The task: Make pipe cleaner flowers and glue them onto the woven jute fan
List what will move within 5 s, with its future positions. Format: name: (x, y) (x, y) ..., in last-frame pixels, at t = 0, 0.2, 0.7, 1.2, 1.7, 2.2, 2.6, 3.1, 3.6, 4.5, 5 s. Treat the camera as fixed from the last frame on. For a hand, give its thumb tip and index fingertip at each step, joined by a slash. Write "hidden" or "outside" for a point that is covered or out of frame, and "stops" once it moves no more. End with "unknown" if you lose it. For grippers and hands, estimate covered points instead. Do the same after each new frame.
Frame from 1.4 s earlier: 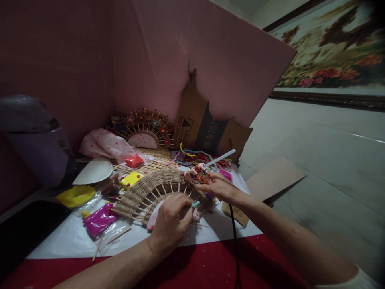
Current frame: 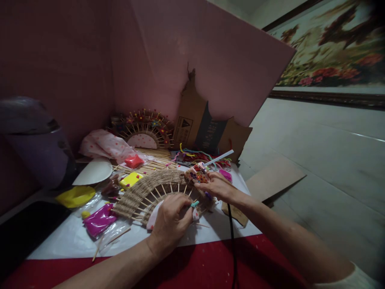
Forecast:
floral-patterned hot glue gun: (199, 173) (200, 172) (220, 153) (245, 188) (244, 210) (241, 217) stops
teal pipe cleaner flower: (195, 204) (195, 205) (195, 204) (195, 202) (196, 200) (191, 173) (189, 171) (185, 174) (187, 175) (185, 176) (184, 176)
left hand: (192, 207)/(194, 208) (191, 207)/(195, 208) (191, 207)/(194, 208) (191, 206)/(194, 207) (193, 203)/(195, 204) (192, 173)/(188, 176) (191, 171)/(186, 171) (186, 164)/(182, 172) (185, 174)/(183, 168) (182, 170)/(182, 168) (180, 171)/(182, 167)
right hand: (197, 185)/(206, 188) (197, 182)/(208, 187) (212, 163)/(219, 175) (249, 200)/(243, 191) (249, 212)/(249, 200) (194, 171)/(190, 168) (191, 170)/(190, 173) (190, 171)/(188, 174) (189, 173)/(188, 174) (188, 175)/(187, 172) (184, 177)/(186, 172)

